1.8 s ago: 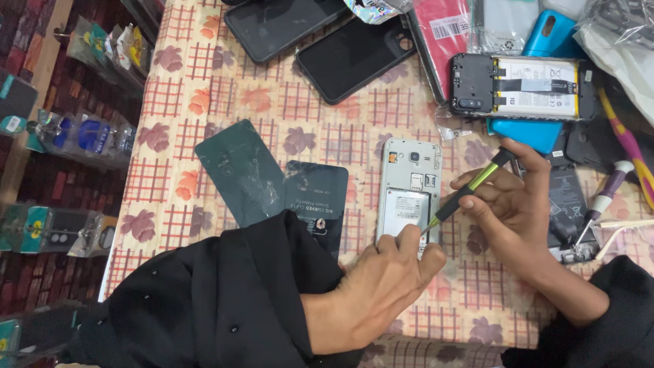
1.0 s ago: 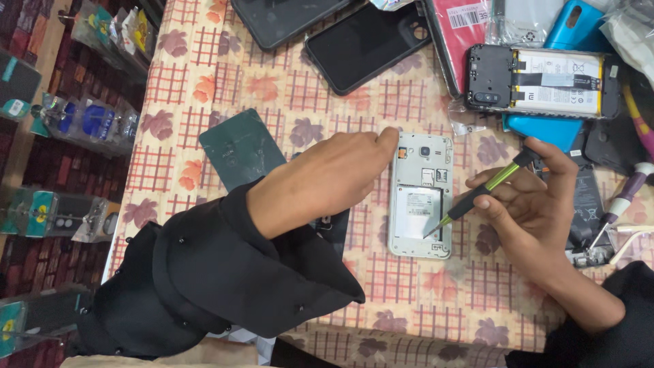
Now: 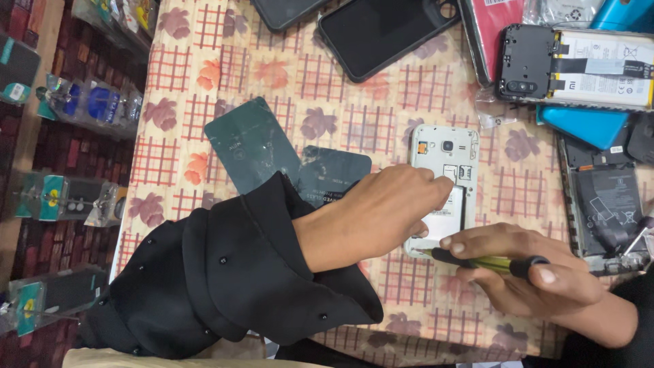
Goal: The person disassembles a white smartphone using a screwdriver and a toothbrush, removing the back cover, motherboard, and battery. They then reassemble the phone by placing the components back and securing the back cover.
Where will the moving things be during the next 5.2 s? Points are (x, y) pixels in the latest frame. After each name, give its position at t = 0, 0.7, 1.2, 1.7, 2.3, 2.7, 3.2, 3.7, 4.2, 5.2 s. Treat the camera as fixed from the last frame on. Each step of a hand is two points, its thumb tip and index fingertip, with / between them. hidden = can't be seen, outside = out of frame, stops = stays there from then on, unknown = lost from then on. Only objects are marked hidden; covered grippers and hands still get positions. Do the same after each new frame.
green and black screwdriver: (478, 262) (465, 261) (462, 274) (459, 265) (456, 250) (464, 258) (463, 257) (472, 256) (541, 201) (512, 185)
left hand: (422, 228)/(432, 201) (423, 225)/(431, 199) (423, 226)/(432, 200) (421, 225)/(432, 198) (419, 223)/(435, 201) (422, 226)/(430, 200) (421, 224)/(433, 197) (420, 224)/(434, 198) (404, 238)/(409, 237) (408, 246)/(393, 248)
right hand: (466, 268)/(515, 251) (440, 282)/(477, 271) (451, 290)/(493, 280) (448, 287)/(496, 269) (443, 278)/(493, 243) (447, 270)/(483, 257) (443, 292)/(502, 259) (461, 285)/(503, 257) (495, 212)/(609, 207) (478, 199)/(554, 166)

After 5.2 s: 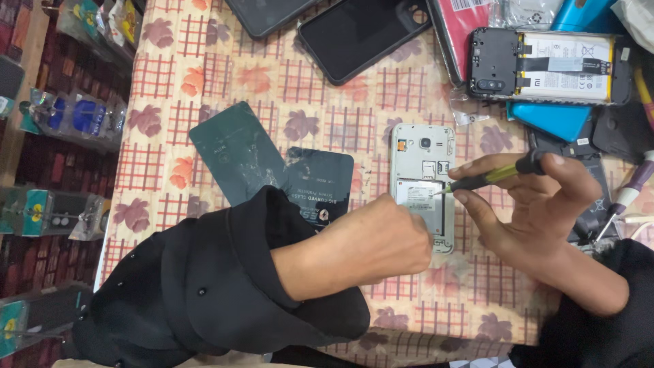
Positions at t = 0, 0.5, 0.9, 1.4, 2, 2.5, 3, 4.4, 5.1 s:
green and black screwdriver: (490, 177) (491, 179) (492, 171) (490, 176) (485, 183) (485, 181) (483, 181) (493, 195) (476, 186)
left hand: (396, 242)/(382, 245) (401, 253)/(384, 260) (383, 244)/(379, 241) (390, 242)/(399, 225) (394, 231)/(388, 232) (395, 246)/(384, 248) (389, 237)/(390, 227) (413, 240)/(409, 177) (410, 255)/(406, 192)
right hand: (460, 192)/(526, 156) (459, 194)/(530, 160) (462, 187)/(536, 147) (456, 190)/(538, 164) (454, 198)/(533, 173) (453, 195)/(531, 171) (450, 198)/(522, 173) (464, 175)/(437, 162) (447, 175)/(428, 179)

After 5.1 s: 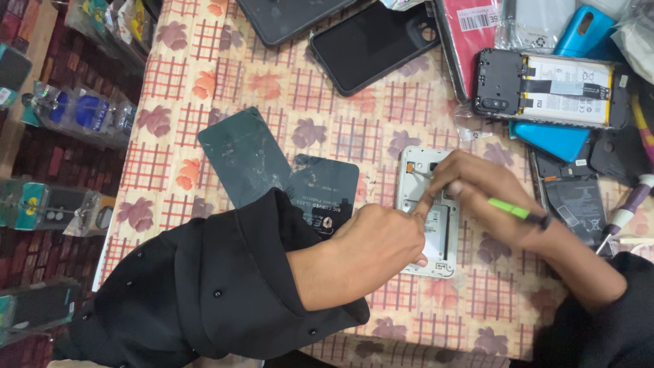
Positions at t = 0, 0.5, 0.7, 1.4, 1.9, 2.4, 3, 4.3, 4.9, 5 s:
green and black screwdriver: (484, 199) (478, 187) (478, 186) (518, 209) (561, 188) (529, 197) (535, 204) (601, 206) (540, 191) (543, 194)
white smartphone housing: (428, 212) (428, 212) (428, 212) (450, 209) (475, 201) (462, 208) (467, 208) (512, 198) (468, 182) (470, 178)
copper-backed phone display panel: hidden hidden hidden hidden (458, 134) (446, 150) (442, 143) (440, 197) (372, 69) (372, 69)
left hand: (415, 264)/(413, 202) (417, 268)/(420, 196) (413, 283)/(420, 218) (454, 202)/(445, 123) (425, 169)/(444, 137) (442, 207)/(439, 157) (447, 202)/(439, 146) (433, 164)/(434, 154) (410, 136)/(389, 61) (442, 176)/(405, 93)
right hand: (457, 187)/(436, 190) (433, 208)/(452, 160) (436, 225)/(450, 158) (453, 211)/(506, 182) (489, 195)/(551, 155) (465, 219)/(514, 157) (467, 211)/(519, 157) (528, 184)/(559, 170) (483, 174)/(509, 152) (488, 177)/(516, 153)

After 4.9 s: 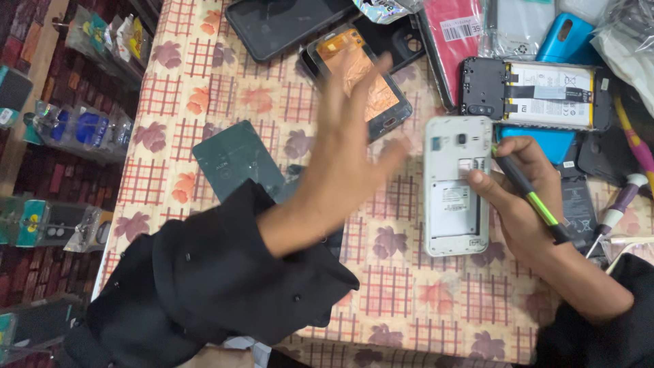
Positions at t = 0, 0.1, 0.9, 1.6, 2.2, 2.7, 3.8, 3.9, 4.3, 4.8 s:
green and black screwdriver: (528, 192) (531, 195) hidden hidden hidden hidden (506, 193) stops
white smartphone housing: (458, 186) (459, 182) (457, 186) (455, 191) (449, 187) (460, 214) (449, 183) (447, 184) (470, 185) (514, 167)
left hand: (400, 142)/(376, 70) (432, 180)/(393, 100) (431, 202)/(422, 169) (436, 204)/(414, 167) (428, 199)/(408, 169) (434, 212)/(421, 144) (419, 171)/(417, 121) (424, 168)/(417, 116) (435, 180)/(437, 118) (433, 303)/(452, 281)
right hand: (473, 178)/(498, 156) (478, 180)/(504, 156) (471, 214)/(488, 151) (455, 212)/(484, 170) (453, 202)/(482, 163) (468, 211)/(474, 147) (498, 176)/(511, 140) (500, 179)/(518, 144) (520, 182)/(521, 132) unknown

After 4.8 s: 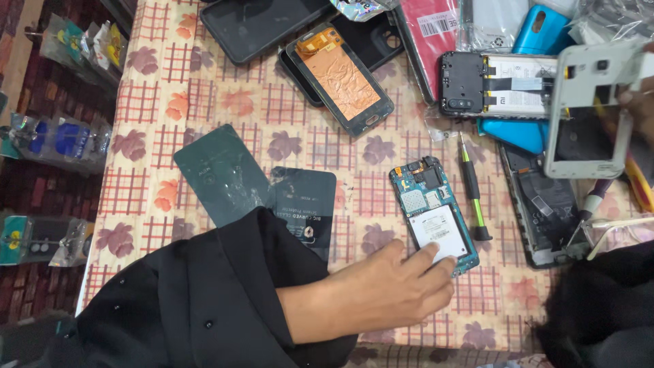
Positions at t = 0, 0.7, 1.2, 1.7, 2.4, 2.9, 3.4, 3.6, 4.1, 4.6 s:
green and black screwdriver: (471, 186) (517, 167) (493, 191) (472, 203) (477, 191) (501, 188) (495, 299) (492, 296) (484, 299) (498, 298)
white smartphone housing: (500, 161) (571, 127) stops
blue phone motherboard assembly: (433, 219) (426, 233) (426, 238) (428, 259) (428, 263) (426, 249) (413, 203) stops
left hand: (427, 299)/(444, 276) (435, 332)/(456, 307) (434, 303)/(420, 241) (434, 326)/(419, 259) (437, 323)/(421, 260) (431, 299)/(414, 244) (409, 276)/(404, 203) (406, 274)/(400, 205) (388, 237)/(402, 205) (386, 246)/(405, 211)

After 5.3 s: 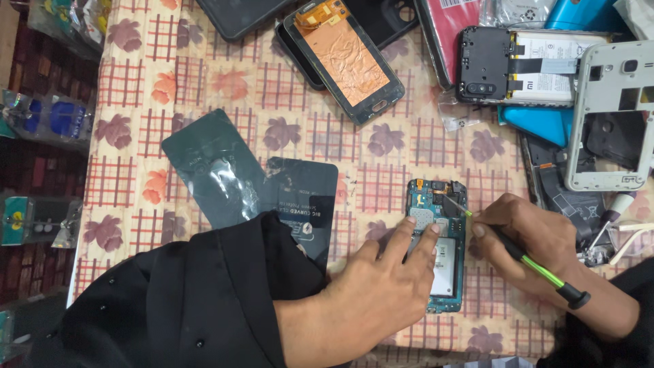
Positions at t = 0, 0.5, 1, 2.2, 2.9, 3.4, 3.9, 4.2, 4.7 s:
green and black screwdriver: (514, 249) (499, 250) (496, 270) (488, 204) (502, 204) (531, 210) (508, 205) (504, 218) (515, 223)
blue phone motherboard assembly: (434, 245) (434, 246) (434, 246) (433, 250) (437, 259) (445, 260) (444, 274) (442, 254) (450, 250)
left hand: (404, 288)/(415, 253) (406, 289)/(412, 253) (407, 288)/(411, 255) (416, 250)/(438, 191) (419, 256)/(440, 185) (425, 259)/(439, 183) (421, 226)/(439, 192) (421, 208)/(427, 180) (433, 227)/(437, 195)
right hand: (477, 226)/(486, 221) (459, 233)/(471, 218) (457, 242)/(467, 233) (443, 244)/(475, 189) (458, 230)/(489, 191) (482, 218)/(521, 197) (480, 212)/(493, 184) (470, 233)/(491, 199) (476, 218)/(509, 196)

